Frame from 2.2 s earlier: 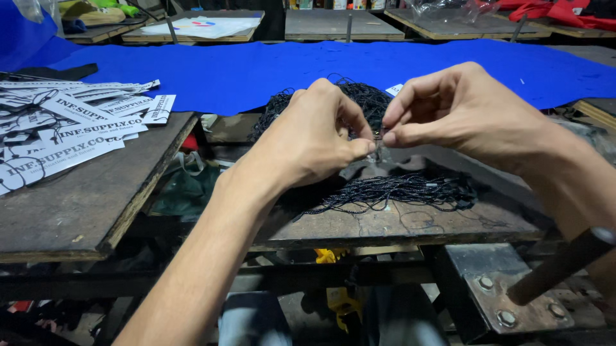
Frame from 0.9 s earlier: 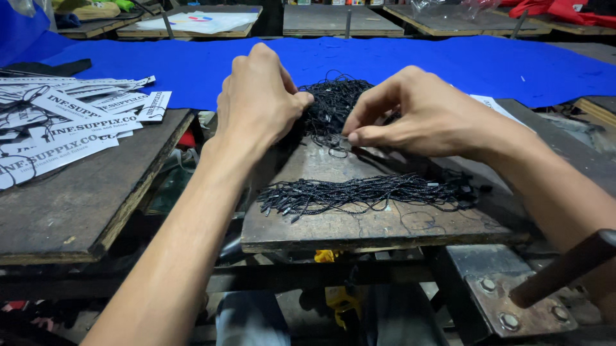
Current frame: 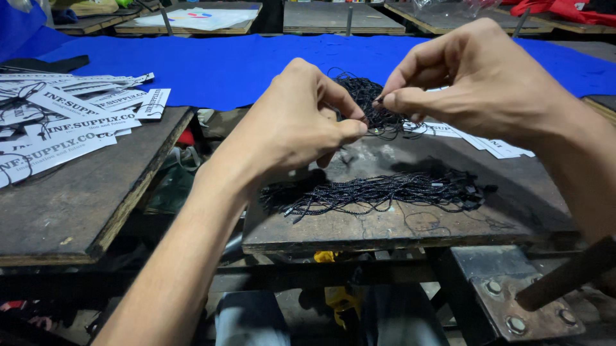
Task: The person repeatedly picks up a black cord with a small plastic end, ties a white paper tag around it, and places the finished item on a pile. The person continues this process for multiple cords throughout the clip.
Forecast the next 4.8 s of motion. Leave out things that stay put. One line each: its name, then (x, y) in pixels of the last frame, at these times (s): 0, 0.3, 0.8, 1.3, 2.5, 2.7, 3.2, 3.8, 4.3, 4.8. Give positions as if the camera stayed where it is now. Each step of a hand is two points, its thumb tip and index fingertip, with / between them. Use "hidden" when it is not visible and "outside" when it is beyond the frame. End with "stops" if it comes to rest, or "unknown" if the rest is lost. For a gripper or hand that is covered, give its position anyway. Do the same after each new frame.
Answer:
black cord with plastic end: (370, 120) (356, 119) (385, 128) (357, 125) (374, 168) (375, 184) hidden hidden hidden hidden
black cord with plastic end: hidden hidden hidden hidden hidden hidden (305, 150) (324, 130) (340, 124) (352, 118)
left hand: (361, 130)/(363, 139) (330, 132)/(334, 131) (386, 147)/(379, 129) (329, 127)/(318, 146) (290, 193)/(270, 205) (290, 200)/(271, 211) (297, 140)/(301, 145) (332, 110)/(329, 125) (342, 108)/(352, 131) (338, 128)/(327, 146)
right hand: (383, 104)/(386, 112) (395, 98)/(400, 99) (394, 104)/(401, 91) (406, 126)/(392, 123) (473, 166)/(462, 160) (478, 176)/(464, 166) (413, 143)/(409, 144) (354, 126)/(350, 116) (349, 114)/(347, 107) (386, 99)/(380, 103)

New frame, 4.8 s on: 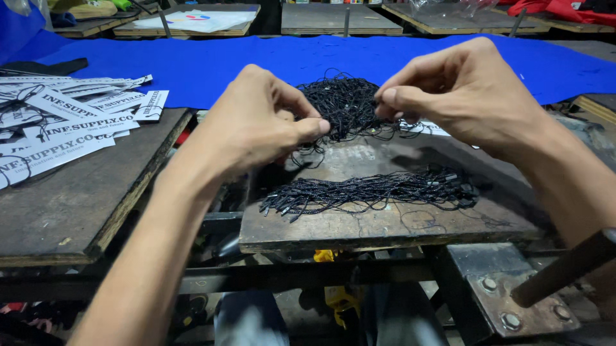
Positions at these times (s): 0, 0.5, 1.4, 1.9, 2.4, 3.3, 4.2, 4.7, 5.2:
black cord with plastic end: (346, 117) (356, 115) (363, 119) (362, 123) (366, 162) (368, 180) hidden hidden hidden
black cord with plastic end: hidden hidden hidden hidden hidden hidden (338, 137) (348, 130) (352, 94)
left hand: (333, 127)/(322, 145) (295, 127)/(292, 135) (303, 133)/(301, 137) (278, 137)/(283, 141) (281, 180)/(273, 189) (283, 186)/(266, 199) (354, 126)/(350, 135) (342, 126)/(338, 145) (296, 133)/(286, 134)
right hand: (380, 98)/(374, 102) (421, 97)/(422, 110) (436, 108)/(429, 121) (448, 113)/(444, 125) (468, 159)/(458, 149) (438, 145)/(437, 141) (336, 158)/(331, 136) (355, 131)/(356, 128) (410, 69)/(412, 72)

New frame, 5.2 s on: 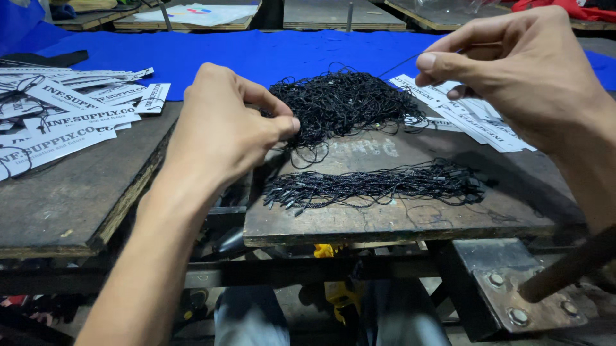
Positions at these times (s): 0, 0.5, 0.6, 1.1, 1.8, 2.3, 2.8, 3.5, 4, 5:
black cord with plastic end: (358, 86) (333, 105) (335, 100) (336, 98) (342, 97) (348, 91) (339, 83) (338, 109) (353, 106) hidden
left hand: (301, 126)/(292, 127) (327, 90)/(310, 111) (339, 76)/(323, 102) (343, 63)/(339, 112) (304, 91)/(311, 70) (358, 79)/(354, 81) (338, 59)/(337, 65) (329, 108)/(326, 116) (263, 102)/(268, 104) (300, 151)/(285, 169)
right hand: (417, 62)/(420, 65) (388, 100)/(389, 85) (369, 100)/(367, 94) (343, 94)/(340, 90) (360, 72)/(361, 74) (356, 78)/(355, 73) (358, 88)/(356, 76) (347, 103)/(353, 111) (432, 104)/(451, 112) (475, 157)/(469, 147)

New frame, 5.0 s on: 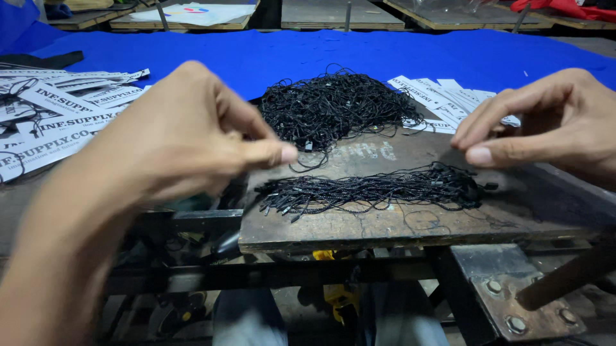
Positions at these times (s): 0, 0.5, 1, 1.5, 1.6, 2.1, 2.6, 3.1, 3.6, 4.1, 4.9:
black cord with plastic end: hidden (318, 150) (355, 121) (364, 119) (363, 119) (354, 114) (364, 116) (367, 119) (378, 122) (374, 119) (379, 157)
left hand: (297, 157)/(281, 175) (315, 142)/(317, 147) (374, 97)/(369, 110) (356, 140)/(345, 144) (335, 140)/(325, 143) (277, 119)/(286, 118) (309, 115)/(313, 121) (306, 116)/(318, 118) (318, 129)/(316, 128) (308, 129)/(304, 133) (280, 166)/(283, 185)
right hand: (474, 162)/(468, 151) (400, 147)/(398, 151) (357, 121)/(354, 100) (380, 111)/(387, 94) (397, 106)/(406, 91) (419, 114)/(432, 107) (425, 118)/(434, 110) (427, 125)/(426, 106) (445, 119)/(447, 114) (442, 118)/(445, 113) (472, 151)/(473, 140)

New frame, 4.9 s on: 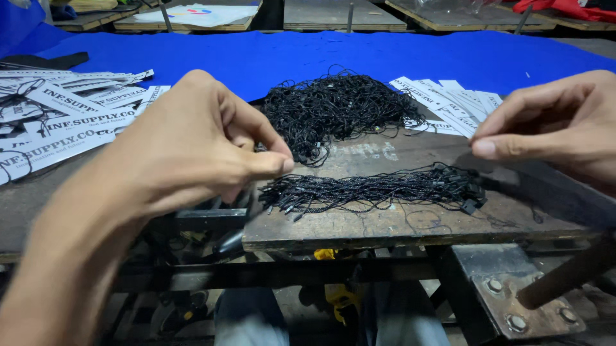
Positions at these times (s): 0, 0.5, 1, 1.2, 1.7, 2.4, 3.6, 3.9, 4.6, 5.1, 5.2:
black cord with plastic end: hidden hidden (322, 157) (324, 158) (326, 155) (345, 133) (371, 119) (373, 121) (365, 114) (381, 124) (383, 115)
left hand: (283, 166)/(286, 185) (295, 155)/(288, 160) (302, 153)/(302, 173) (299, 154)/(304, 173) (308, 156)/(304, 171) (364, 105)/(353, 125) (330, 118)/(352, 97) (378, 116)/(378, 126) (319, 118)/(329, 106) (349, 134)/(351, 132) (329, 128)/(330, 124)
right hand: (473, 152)/(473, 141) (461, 146)/(463, 135) (336, 166)/(330, 161) (335, 172)/(333, 167) (340, 164)/(338, 165) (346, 132)/(344, 120) (384, 112)/(391, 106) (379, 116)/(380, 113) (409, 108)/(416, 115) (428, 106)/(432, 110) (447, 93)/(451, 91)

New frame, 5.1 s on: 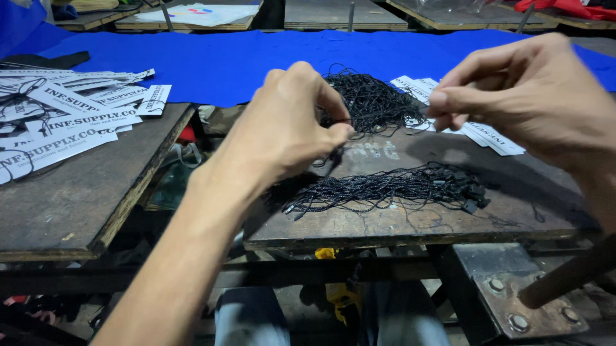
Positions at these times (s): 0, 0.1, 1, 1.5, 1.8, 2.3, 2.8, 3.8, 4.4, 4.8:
black cord with plastic end: (383, 123) (385, 114) (375, 113) (375, 108) (384, 98) (397, 147) (427, 135) (409, 134) (390, 178) hidden
left hand: (350, 133)/(353, 131) (331, 127)/(331, 123) (318, 103)/(320, 92) (288, 100)/(305, 103) (306, 98)/(311, 94) (317, 144)/(318, 143) (429, 159)/(408, 134) (330, 148)/(313, 164) (289, 187)/(282, 202) (291, 157)/(274, 142)
right hand: (430, 105)/(434, 109) (449, 92)/(454, 90) (443, 117)/(448, 119) (448, 123)/(451, 118) (464, 107)/(463, 105) (471, 98)/(467, 96) (463, 100)/(460, 97) (496, 123)/(494, 110) (498, 193)/(486, 175) (497, 155)/(491, 148)

